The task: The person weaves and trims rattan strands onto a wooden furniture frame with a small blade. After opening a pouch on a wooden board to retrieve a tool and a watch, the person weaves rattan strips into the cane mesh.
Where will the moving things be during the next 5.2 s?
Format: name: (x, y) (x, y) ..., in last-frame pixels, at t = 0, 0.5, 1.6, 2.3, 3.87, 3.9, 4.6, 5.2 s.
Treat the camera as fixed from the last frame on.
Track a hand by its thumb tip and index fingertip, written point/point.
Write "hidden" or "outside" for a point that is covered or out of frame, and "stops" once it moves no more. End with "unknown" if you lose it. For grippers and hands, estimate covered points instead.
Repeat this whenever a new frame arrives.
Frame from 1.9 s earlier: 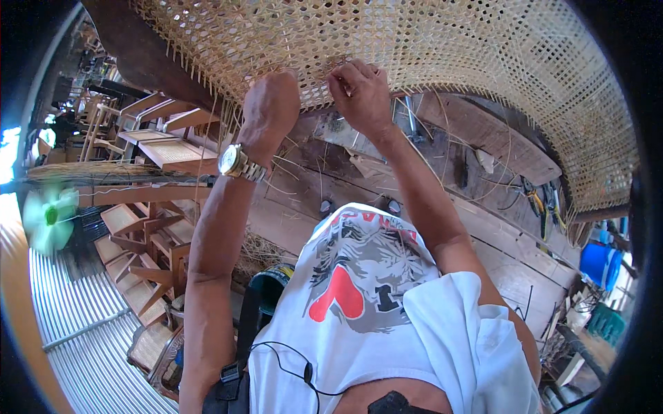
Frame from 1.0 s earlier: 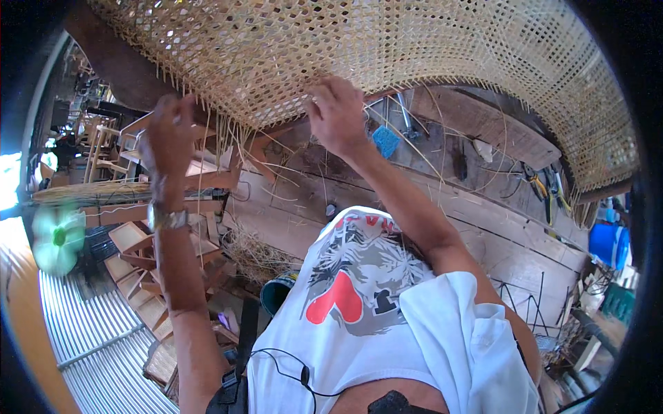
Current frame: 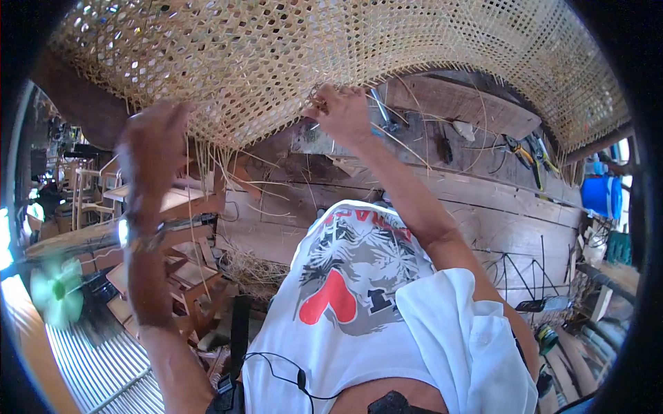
small metal blade: hidden hidden hidden (247, 105) (226, 107) (227, 105) (172, 130) (122, 161)
thin rattan strand: (394, 139) (390, 136) (349, 103) (299, 87) (251, 91) (252, 91) (244, 90) hidden
left hand: (188, 106)/(178, 105) (115, 124)/(105, 140) (184, 128)/(186, 130) (242, 111)/(239, 116) (218, 108)/(216, 109) (220, 107)/(218, 110) (226, 102)/(222, 105) (145, 137)/(135, 153)
right hand: (309, 108)/(324, 102) (314, 103)/(320, 99) (440, 87)/(436, 80) (308, 89)/(306, 83) (264, 92)/(267, 89) (266, 91)/(268, 88) (258, 93)/(261, 88) (230, 117)/(231, 81)

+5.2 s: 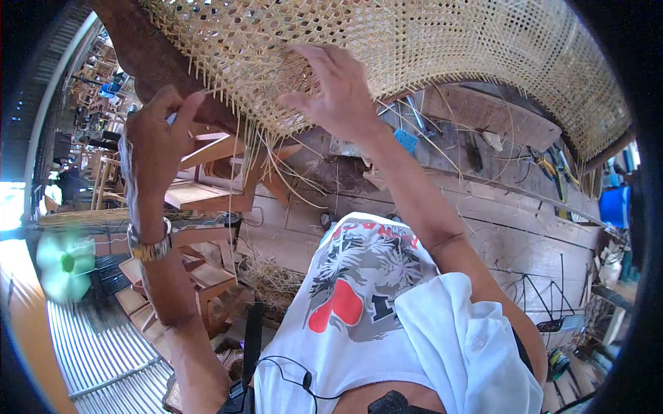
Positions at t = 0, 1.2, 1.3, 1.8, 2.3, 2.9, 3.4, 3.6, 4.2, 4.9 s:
small metal blade: (172, 118) hidden hidden (236, 89) hidden hidden (240, 81) (243, 83) (219, 83) (182, 86)
thin rattan strand: hidden (286, 79) (283, 80) (260, 78) (288, 74) (265, 76) (266, 73) (269, 74) (257, 74) (274, 76)
left hand: (202, 98)/(187, 114) (276, 82)/(261, 89) (265, 84)/(249, 90) (228, 100)/(219, 106) (247, 93)/(247, 94) (198, 85)/(183, 102) (229, 89)/(226, 91) (231, 95)/(228, 95) (247, 81)/(236, 85) (213, 80)/(193, 77)
right hand: (286, 96)/(292, 63) (298, 84)/(299, 79) (298, 85)/(299, 77) (273, 88)/(270, 77) (308, 79)/(309, 76) (274, 87)/(283, 68) (281, 74)/(284, 72) (288, 78)/(291, 76) (269, 81)/(270, 75) (330, 105)/(323, 115)

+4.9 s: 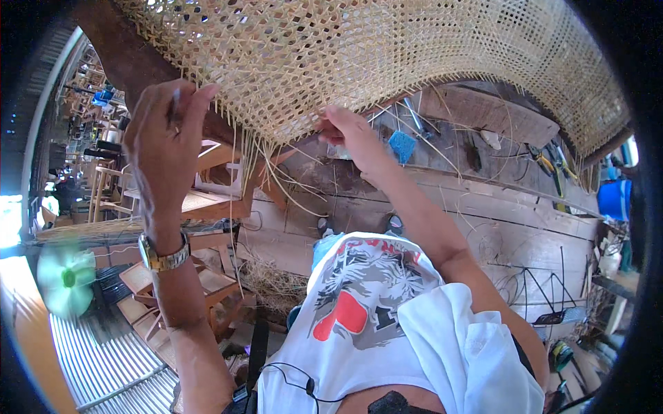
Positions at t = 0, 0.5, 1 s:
small metal blade: (175, 99) (228, 89) (228, 95)
thin rattan strand: (270, 83) (283, 85) (298, 87)
left hand: (207, 92)/(186, 90) (229, 94)/(212, 90) (226, 93)/(211, 89)
right hand: (328, 111)/(321, 121) (302, 102)/(312, 95) (321, 97)/(332, 91)

